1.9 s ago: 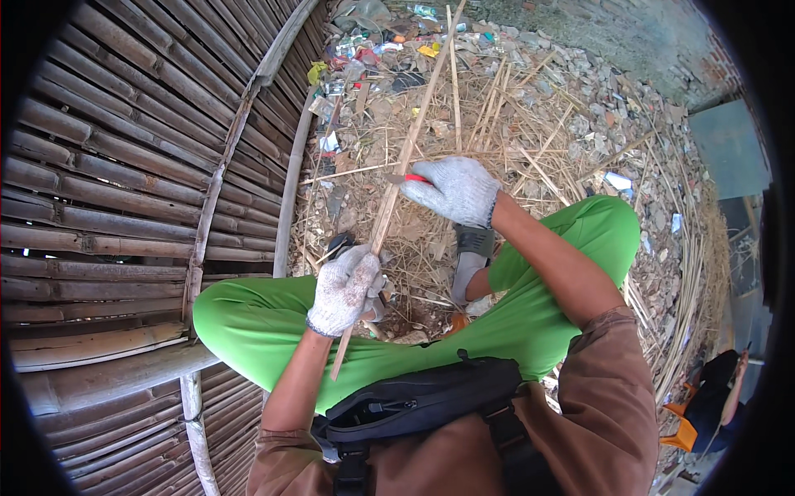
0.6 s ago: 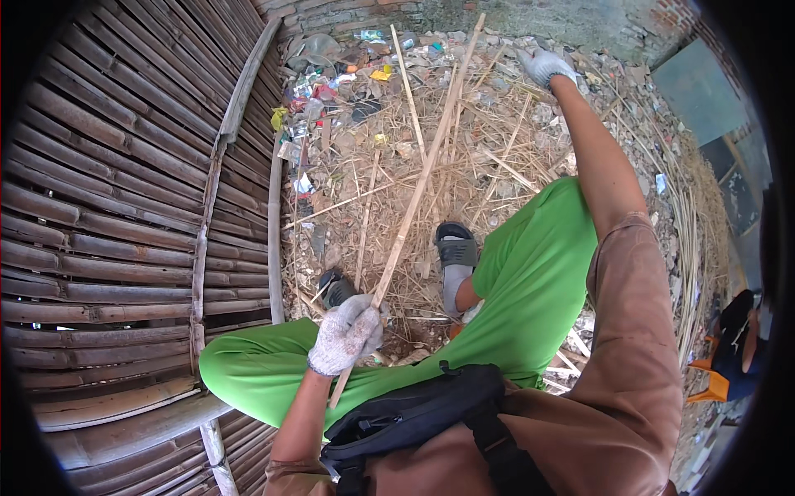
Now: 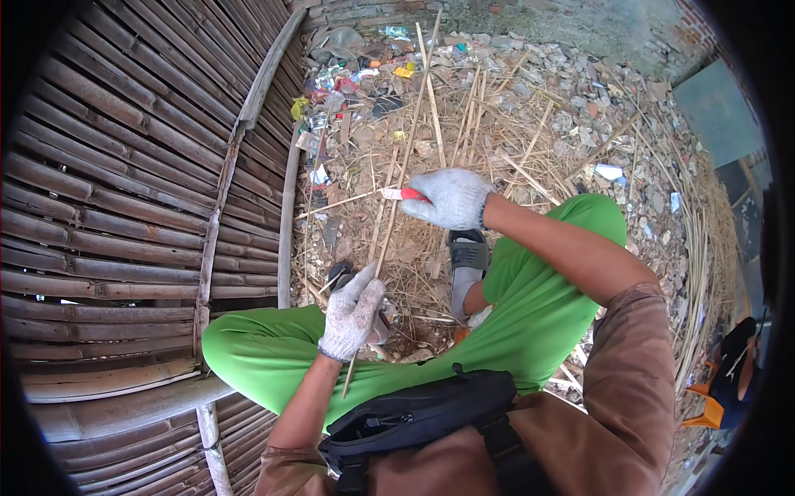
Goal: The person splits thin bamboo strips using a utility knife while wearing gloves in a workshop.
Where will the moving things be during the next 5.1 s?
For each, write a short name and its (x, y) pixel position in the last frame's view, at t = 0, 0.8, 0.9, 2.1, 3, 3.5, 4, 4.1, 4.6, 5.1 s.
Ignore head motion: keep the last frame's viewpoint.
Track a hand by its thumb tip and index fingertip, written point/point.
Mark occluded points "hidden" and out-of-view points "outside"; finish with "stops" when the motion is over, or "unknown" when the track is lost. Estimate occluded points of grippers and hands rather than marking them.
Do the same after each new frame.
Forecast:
long tan bamboo strip: (397, 198) (393, 193) (398, 192) (407, 195) (306, 58) (321, 140) (325, 205) (333, 221) (340, 240) (341, 241)
red utility knife: (412, 193) (406, 199) (406, 210) (441, 120) (321, 47) (386, 106) (398, 159) (386, 193) (373, 216) (367, 222)
left hand: (380, 286)/(374, 270) (375, 293)/(372, 269) (375, 295)/(372, 270) (380, 297)/(378, 280) (326, 114)/(307, 80) (319, 179)/(333, 172) (323, 227)/(339, 224) (330, 234)/(345, 232) (340, 248)/(353, 255) (341, 258)/(351, 269)
right hand: (403, 208)/(423, 198) (393, 210)/(418, 204) (397, 223)/(420, 217) (432, 135)/(434, 115) (272, 63)/(302, 87) (343, 54)/(351, 85) (394, 161)/(403, 166) (380, 204)/(393, 193) (367, 228)/(381, 214) (362, 235)/(381, 226)

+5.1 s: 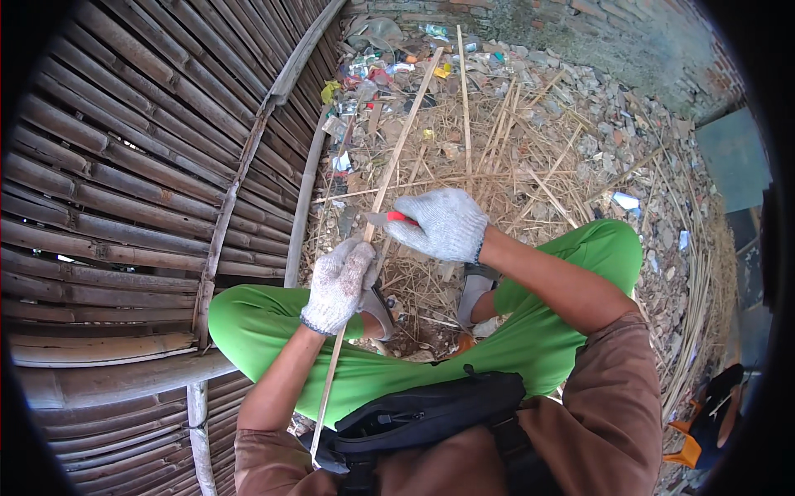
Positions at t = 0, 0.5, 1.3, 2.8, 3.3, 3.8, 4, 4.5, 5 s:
long tan bamboo strip: (369, 232) (367, 231) (384, 230) (409, 231) (418, 221) (379, 224) (371, 231) (377, 232) (382, 224)
red utility knife: (399, 217) (398, 214) (418, 195) (478, 151) (496, 131) (404, 203) (391, 229) (402, 199) (419, 174)
left hand: (367, 249)/(375, 262) (365, 248)/(372, 262) (370, 270)/(377, 282) (388, 281)/(398, 275) (375, 272)/(400, 275) (367, 262)/(380, 262) (365, 261)/(375, 264) (367, 269)/(379, 274) (369, 273)/(372, 270)
right hand: (392, 230)/(412, 222) (388, 230)/(408, 223) (415, 193)/(434, 192) (453, 123)/(456, 137) (492, 99)/(474, 102) (397, 213)/(412, 205) (385, 239)/(404, 231) (394, 208)/(413, 207) (412, 185)/(430, 185)

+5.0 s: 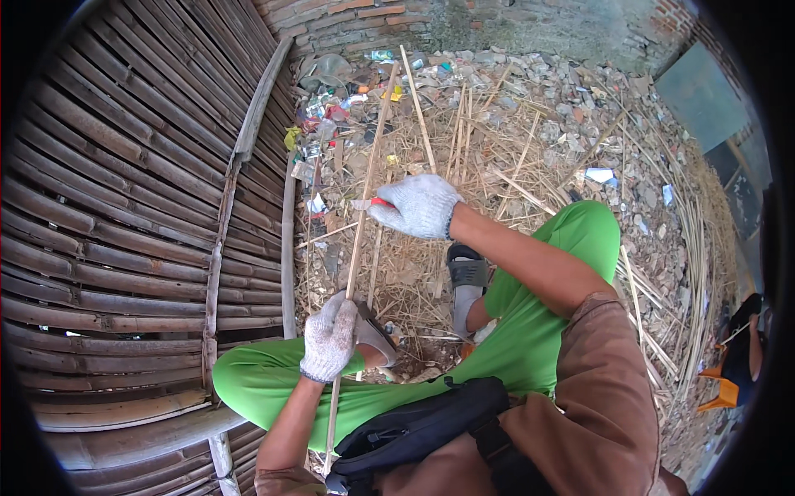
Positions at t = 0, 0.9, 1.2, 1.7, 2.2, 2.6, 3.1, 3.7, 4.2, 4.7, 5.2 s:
long tan bamboo strip: (355, 258) (374, 262) (371, 271) (351, 292) (355, 290) (362, 290) (356, 290) (356, 290) (435, 217) (489, 151) (512, 128)
red utility knife: (380, 203) (425, 145) (401, 188) (368, 272) (370, 263) (405, 164) (478, 138) (396, 246) (539, 87) (605, 110) (575, 92)
left hand: (353, 306)/(356, 303) (359, 313)/(368, 314) (363, 309)/(376, 299) (356, 293)/(361, 301) (359, 304)/(361, 306) (360, 315)/(360, 312) (358, 311)/(359, 307) (352, 300)/(369, 306) (288, 334)/(282, 307) (203, 354)/(200, 341) (284, 311)/(280, 306)
right hand: (375, 216)/(394, 211) (412, 147)/(421, 159) (376, 182)/(386, 197) (364, 281)/(380, 270) (367, 265)/(383, 256) (390, 177)/(409, 180) (463, 133)/(476, 143) (362, 211)/(360, 231) (531, 41)/(529, 54) (611, 83)/(603, 95) (574, 59)/(571, 76)

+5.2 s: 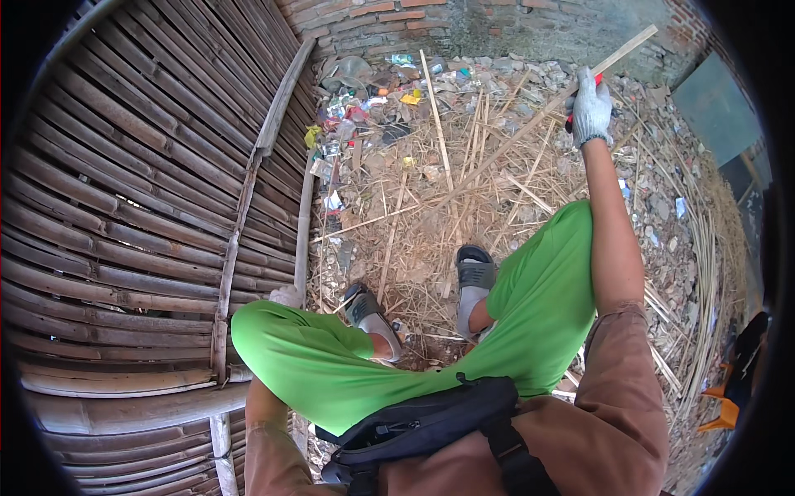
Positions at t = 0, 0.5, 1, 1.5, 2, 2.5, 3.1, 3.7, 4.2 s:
long tan bamboo strip: (522, 134) (514, 111) (415, 96) (275, 146) (217, 185) (268, 191) (252, 196) (268, 201) (296, 213)
red utility knife: (584, 99) (561, 83) (433, 52) (312, 127) (332, 50) (365, 115) (276, 100) (316, 209) (316, 226)
left hand: (295, 303)/(292, 298) (315, 297)/(314, 293) (261, 199)/(261, 190) (212, 49)/(214, 37) (67, 173)/(83, 132) (145, 179)/(173, 142) (140, 189)/(174, 149) (148, 206)/(190, 179) (161, 237)/(197, 214)
right hand: (582, 66)/(580, 83) (553, 50)/(551, 64) (401, 53)/(420, 57) (279, 157)/(296, 146) (308, 72)/(333, 77) (358, 136)/(374, 131) (263, 110)/(290, 105) (309, 215)/(313, 222) (303, 234)/(312, 248)

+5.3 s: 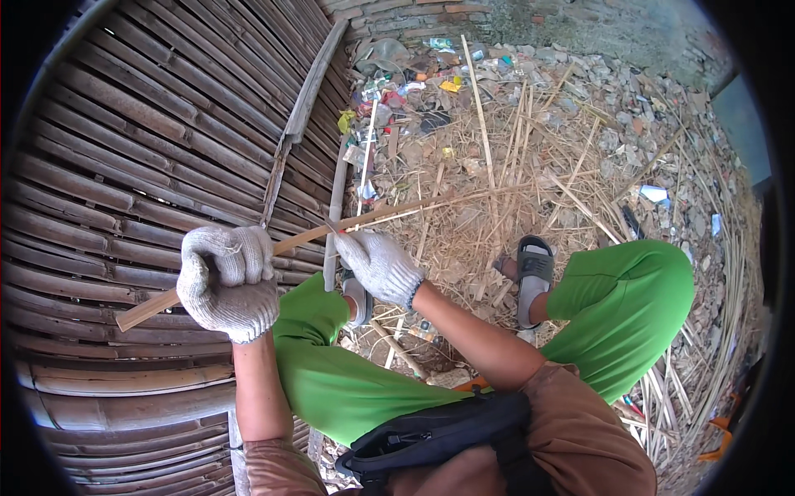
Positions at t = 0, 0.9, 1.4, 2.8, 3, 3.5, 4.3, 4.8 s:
long tan bamboo strip: (325, 229) (326, 231) (337, 230) (326, 217) (329, 225) (332, 232) (314, 252) (318, 251)
red utility knife: (339, 233) (382, 222) (337, 234) (370, 215) (351, 226) (333, 238) (328, 254) (325, 255)
left hand: (189, 255)/(223, 256) (196, 266)/(230, 264) (192, 263)/(227, 266) (255, 195)/(274, 179) (230, 217)/(260, 212) (246, 224)/(279, 227) (221, 253)/(247, 247) (220, 253)/(247, 254)
right hand: (344, 233)/(355, 253) (356, 227)/(370, 258) (349, 235)/(358, 255) (370, 220)/(378, 227) (353, 234)/(357, 231) (344, 243)/(343, 242) (321, 267)/(328, 265) (333, 261)/(334, 267)

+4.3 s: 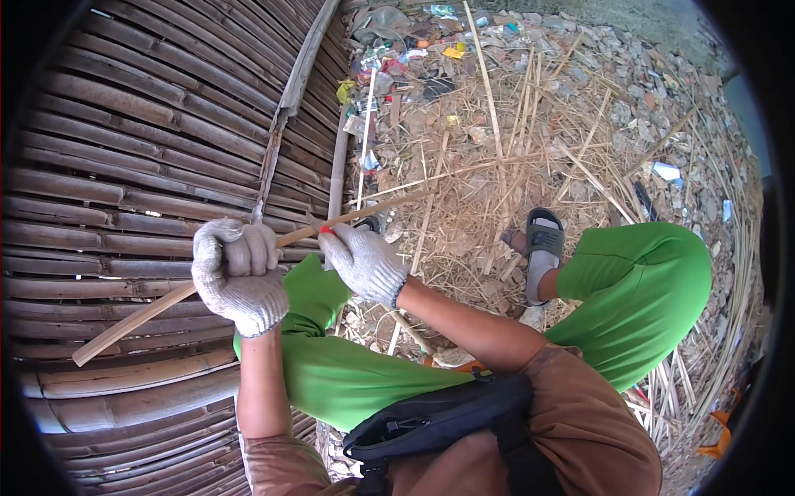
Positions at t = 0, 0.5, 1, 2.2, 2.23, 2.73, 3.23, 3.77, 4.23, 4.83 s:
long tan bamboo strip: (304, 233) (309, 232) (310, 231) (305, 200) (303, 198) (312, 189) (308, 201) (310, 203) (313, 205) (311, 197)
red utility knife: (325, 231) (323, 232) (355, 222) (363, 207) (368, 208) (396, 205) (385, 209) (431, 200) (414, 206) (419, 202)
left hand: (205, 242)/(231, 233) (206, 240)/(234, 240) (205, 239)/(232, 236) (200, 212)/(227, 215) (198, 211)/(224, 214) (199, 197)/(218, 221) (189, 213)/(208, 231) (188, 216)/(205, 235) (189, 223)/(204, 240) (189, 201)/(206, 202)
right hand: (318, 246)/(326, 242) (331, 239)/(333, 244) (340, 225)/(349, 237) (375, 208)/(372, 217) (377, 207)/(376, 216) (387, 205)/(396, 226) (396, 205)/(401, 221) (418, 197)/(425, 216) (416, 201)/(422, 219) (417, 198)/(418, 214)

